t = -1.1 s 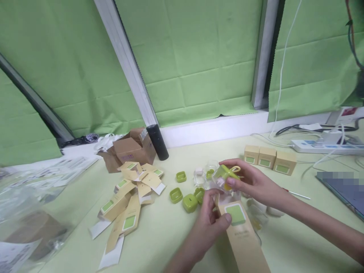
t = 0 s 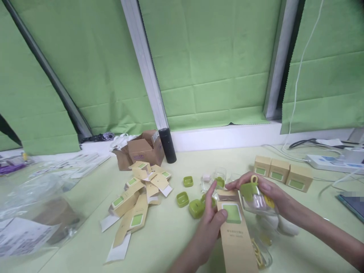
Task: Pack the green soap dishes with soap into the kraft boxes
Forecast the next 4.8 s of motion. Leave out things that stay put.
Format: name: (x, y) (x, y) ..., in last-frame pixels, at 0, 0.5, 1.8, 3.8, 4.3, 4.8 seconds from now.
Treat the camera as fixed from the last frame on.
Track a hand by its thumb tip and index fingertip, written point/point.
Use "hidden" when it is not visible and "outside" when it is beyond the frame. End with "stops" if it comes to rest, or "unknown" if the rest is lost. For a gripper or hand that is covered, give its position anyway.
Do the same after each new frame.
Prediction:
kraft box with green label: (235, 231) (236, 235) (207, 190) (217, 198) (220, 198) (217, 195)
assembled green and clear soap dish: (254, 197) (258, 214) (251, 193) hidden hidden hidden
left hand: (226, 209)/(214, 185) (226, 209)/(225, 194) (195, 186)/(192, 176) (221, 208)/(203, 179) (223, 213)/(208, 182) (219, 207)/(207, 183)
right hand: (255, 183)/(237, 189) (259, 200)/(237, 201) (253, 175)/(235, 180) unknown

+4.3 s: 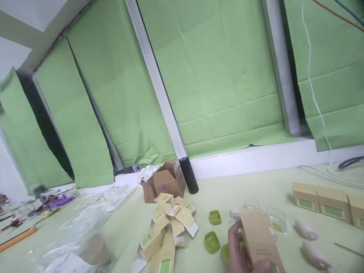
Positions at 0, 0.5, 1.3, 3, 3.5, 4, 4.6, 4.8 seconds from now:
kraft box with green label: (260, 241) (256, 236) (267, 245) (286, 192) stops
green soap dish lid: (226, 255) (226, 255) (226, 255) (230, 263) (272, 254) (256, 264) (265, 258) (267, 259)
left hand: (268, 265)/(241, 219) (261, 254)/(240, 220) (270, 267)/(258, 238) unknown

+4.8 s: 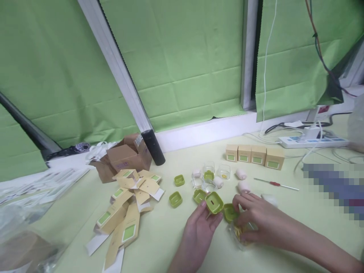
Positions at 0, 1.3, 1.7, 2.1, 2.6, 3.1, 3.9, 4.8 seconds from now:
green soap dish lid: (214, 202) (204, 198) (207, 199) (207, 204) (213, 209) (211, 197) (181, 192) (206, 210)
white soap bar: (218, 183) (218, 183) (218, 183) hidden hidden hidden (219, 182) (213, 203)
yellow hanging loop: hidden hidden hidden (209, 202) hidden hidden (186, 202) hidden
left hand: (206, 202)/(212, 196) (202, 202)/(206, 198) (207, 204)/(208, 198) (211, 205)/(207, 207) (210, 207)/(204, 210) (206, 201)/(210, 193) (180, 194)/(182, 189) (204, 201)/(211, 202)
right hand: (241, 240)/(242, 237) (208, 196)/(207, 201) (210, 197)/(210, 204) (215, 219)/(200, 191) (216, 217)/(206, 207) (229, 206)/(202, 181) (225, 182)/(215, 181) (215, 212)/(202, 205)

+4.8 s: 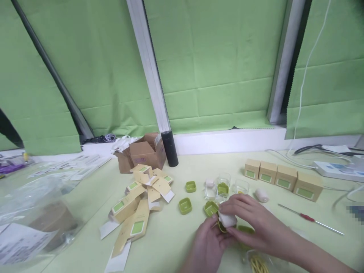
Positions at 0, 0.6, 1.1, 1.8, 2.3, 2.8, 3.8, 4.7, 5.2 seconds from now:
green soap dish lid: (223, 226) hidden hidden (228, 223) (218, 230) (219, 227) (205, 204) (213, 214) (216, 219)
white soap bar: (227, 219) (224, 225) (224, 227) (219, 223) (223, 226) (224, 226) (210, 209) (217, 213) (225, 220)
clear soap dish cup with yellow sticker: (210, 190) (210, 190) (210, 190) (210, 190) (210, 190) (210, 190) (212, 190) (234, 186) (236, 223)
left hand: (219, 215)/(227, 218) (219, 217)/(226, 218) (218, 219)/(225, 220) (231, 232)/(222, 215) (237, 239)/(225, 220) (229, 227)/(225, 219) (207, 208)/(201, 196) (207, 208)/(215, 206) (213, 212)/(216, 204)
right hand: (231, 231)/(217, 218) (226, 235)/(216, 222) (226, 242)/(214, 225) (238, 232)/(226, 223) (245, 239)/(235, 235) (239, 232)/(239, 237) (206, 186)/(214, 186) (238, 181)/(227, 181) (245, 233)/(232, 208)

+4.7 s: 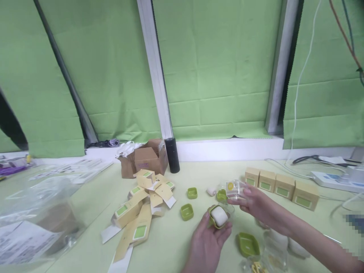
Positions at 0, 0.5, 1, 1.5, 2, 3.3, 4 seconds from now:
green soap dish lid: (215, 218) (219, 222) (222, 225) (224, 223) (232, 228) (238, 226) (253, 188)
white soap bar: (220, 216) (227, 223) (229, 228) (225, 235) hidden hidden (248, 194)
clear soap dish cup with yellow sticker: (235, 190) (237, 226) (234, 229) (226, 236) (227, 241) (237, 240) (246, 195)
yellow hanging loop: hidden hidden hidden (220, 212) (233, 219) (237, 216) (256, 180)
left hand: (209, 212)/(217, 210) (216, 215)/(219, 208) (218, 219)/(224, 214) (212, 212)/(221, 205) (241, 245)/(222, 208) (241, 240)/(232, 221) (165, 185)/(170, 172)
right hand: (239, 186)/(229, 186) (246, 237)/(234, 211) (237, 241)/(229, 214) (236, 245)/(229, 214) (237, 225)/(230, 212) (237, 216)/(230, 220) (250, 192)/(247, 183)

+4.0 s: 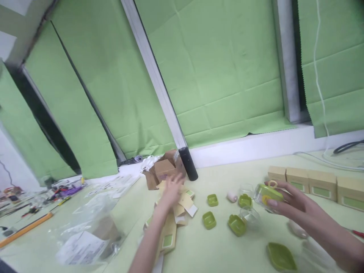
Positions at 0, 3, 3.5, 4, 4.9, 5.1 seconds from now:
green soap dish lid: (271, 193) outside (273, 250) hidden hidden hidden
kraft box with green label: (168, 187) (233, 212) (241, 219) (242, 221) (240, 218) (258, 231)
left hand: (183, 194)/(186, 182) (220, 204)/(220, 197) (227, 209)/(233, 202) (234, 213)/(228, 204) (238, 215)/(231, 202) (270, 252)/(248, 216)
right hand: (265, 198)/(265, 187) outside outside outside outside/(250, 264) unknown

